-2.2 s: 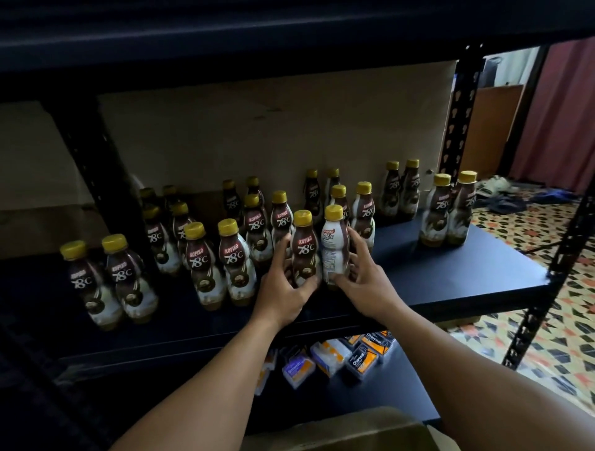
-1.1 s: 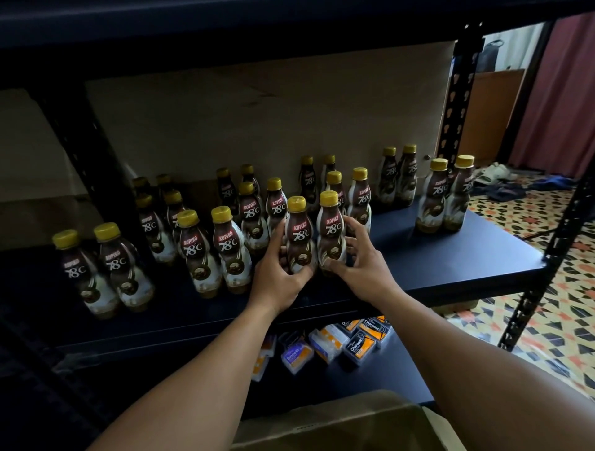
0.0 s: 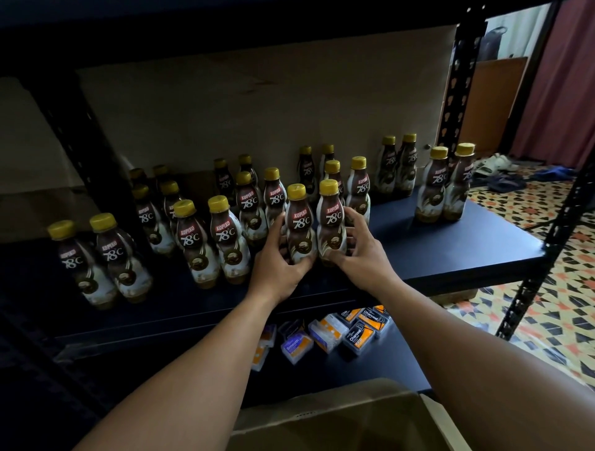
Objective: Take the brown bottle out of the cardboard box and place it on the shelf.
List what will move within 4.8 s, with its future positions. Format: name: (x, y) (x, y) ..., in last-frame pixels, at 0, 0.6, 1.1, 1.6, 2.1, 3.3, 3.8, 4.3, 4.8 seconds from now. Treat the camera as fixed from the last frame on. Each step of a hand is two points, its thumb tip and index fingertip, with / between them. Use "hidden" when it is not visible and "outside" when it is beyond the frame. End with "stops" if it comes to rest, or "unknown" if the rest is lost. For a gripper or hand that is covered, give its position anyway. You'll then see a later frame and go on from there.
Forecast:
left hand: (318, 254)/(292, 214) (317, 256)/(285, 205) (316, 255)/(284, 205) (316, 255)/(283, 205) (302, 281)/(271, 238) outside/(306, 447) outside outside outside
right hand: (324, 251)/(338, 206) (327, 251)/(343, 195) (327, 250)/(344, 194) (325, 252)/(346, 197) (352, 271)/(357, 253) outside unknown

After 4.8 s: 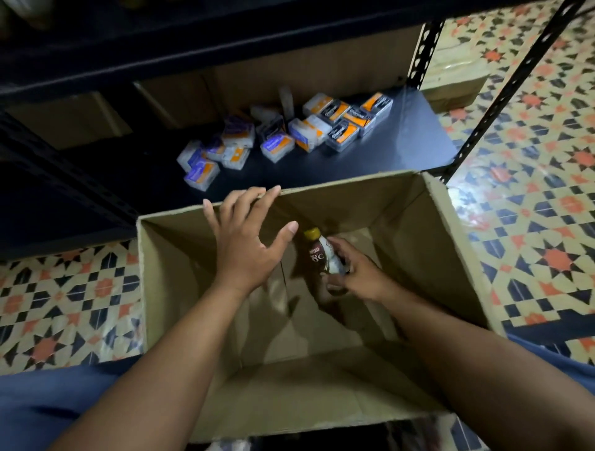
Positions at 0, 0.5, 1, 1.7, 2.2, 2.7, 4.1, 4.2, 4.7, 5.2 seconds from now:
brown coffee bottle with yellow cap: (326, 259) (386, 222) outside outside outside outside outside outside outside outside
left hand: (291, 222)/(276, 189) (292, 214)/(283, 184) outside outside outside outside outside outside outside outside
right hand: (323, 283)/(321, 242) (370, 252)/(389, 185) outside outside outside outside outside outside outside outside

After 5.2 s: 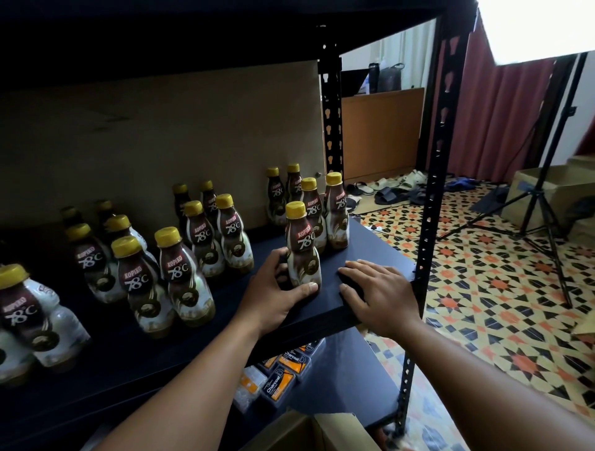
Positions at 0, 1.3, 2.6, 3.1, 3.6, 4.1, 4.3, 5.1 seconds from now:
brown coffee bottle with yellow cap: (312, 213) (312, 213) (312, 213) (312, 204) (287, 211) stops
brown coffee bottle with yellow cap: (337, 211) (337, 211) (337, 211) (337, 214) (315, 208) stops
left hand: (316, 288)/(302, 256) (321, 287)/(303, 252) (272, 204)/(274, 201) (319, 203)/(316, 173) (294, 202)/(293, 173) (293, 203)/(291, 175) stops
right hand: (343, 283)/(342, 270) (344, 283)/(342, 272) (350, 220)/(348, 212) (329, 193)/(322, 168) (308, 197)/(305, 178) (308, 196)/(303, 176) (307, 197)/(303, 176) (306, 198)/(306, 170)

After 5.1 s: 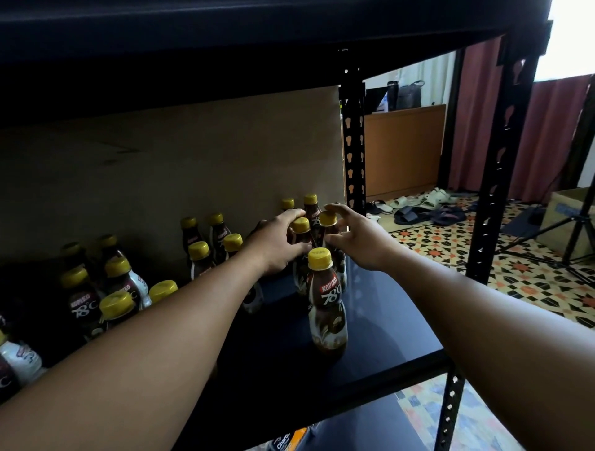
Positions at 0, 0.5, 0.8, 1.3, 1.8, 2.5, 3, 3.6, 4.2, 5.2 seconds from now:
brown coffee bottle with yellow cap: (118, 309) (118, 309) (118, 309) (118, 309) (145, 352) (149, 349) (162, 345) (179, 344) (186, 343) (186, 343)
brown coffee bottle with yellow cap: (164, 290) (164, 290) (164, 290) (164, 290) (193, 337) (198, 335) (208, 331) (223, 333) stops
brown coffee bottle with yellow cap: (302, 256) (284, 260) stops
brown coffee bottle with yellow cap: (333, 247) (328, 232) stops
left hand: (309, 245)/(304, 208) (294, 222)/(287, 210) (218, 258)/(227, 234) (103, 336)/(132, 270) (128, 339)/(134, 284) (132, 337)/(138, 281) (147, 335)/(149, 279) (168, 334)/(167, 278) (173, 333)/(173, 276) (156, 293)/(154, 254)
right hand: (325, 236)/(324, 203) (326, 208)/(324, 206) (280, 208)/(283, 193) (146, 329)/(151, 265) (167, 324)/(143, 286) (176, 320)/(162, 279) (186, 321)/(171, 280) (202, 322)/(188, 278) (209, 319)/(194, 277) (180, 294)/(192, 244)

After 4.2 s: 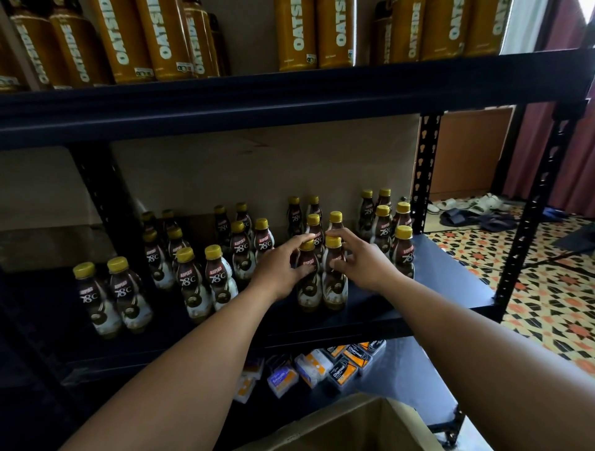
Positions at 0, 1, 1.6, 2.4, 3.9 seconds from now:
brown coffee bottle with yellow cap: (309, 275) (303, 263) stops
brown coffee bottle with yellow cap: (314, 229) (314, 229) (314, 229) (304, 232) (298, 236)
brown coffee bottle with yellow cap: (336, 222) (336, 222) (336, 222) (324, 229) (320, 234)
left hand: (313, 264)/(314, 231) (313, 238)/(302, 217) (316, 218)/(315, 201) (303, 232)/(308, 212) (300, 233)/(304, 209)
right hand: (332, 260)/(325, 234) (326, 240)/(328, 213) (334, 218)/(331, 201) (322, 229)/(323, 216) (317, 230)/(322, 227)

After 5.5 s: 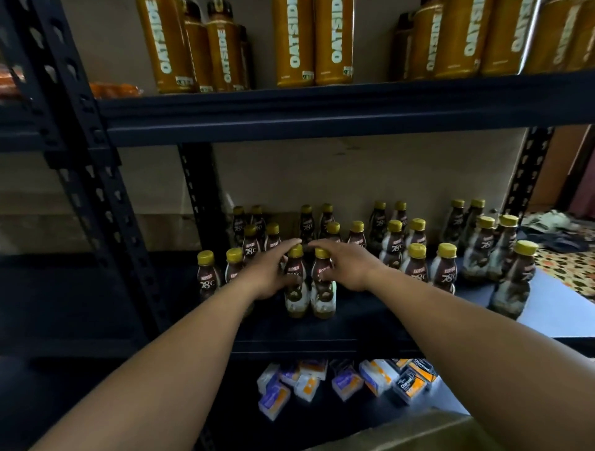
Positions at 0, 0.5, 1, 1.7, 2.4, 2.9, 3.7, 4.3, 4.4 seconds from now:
brown coffee bottle with yellow cap: (296, 282) (297, 281) (304, 285) (309, 287) stops
brown coffee bottle with yellow cap: (324, 283) (324, 282) (332, 285) (338, 286) stops
brown coffee bottle with yellow cap: (333, 232) (333, 232) (333, 232) (333, 232) (333, 232) (333, 232) (333, 232) (328, 248) (323, 250)
brown coffee bottle with yellow cap: (357, 235) (357, 235) (357, 235) (357, 235) (357, 235) (357, 235) (357, 235) (349, 248) (344, 247)
left hand: (300, 280)/(299, 238) (304, 277)/(300, 237) (311, 281)/(307, 240) (317, 284)/(313, 241) (317, 283)/(312, 240) (316, 287)/(314, 241) (324, 231)/(325, 214) (325, 239)/(326, 220) (319, 238)/(323, 215)
right hand: (319, 272)/(306, 240) (321, 273)/(318, 242) (328, 276)/(324, 244) (335, 278)/(333, 244) (336, 277)/(332, 242) (337, 278)/(334, 246) (366, 229)/(373, 224) (348, 233)/(340, 220) (344, 234)/(337, 221)

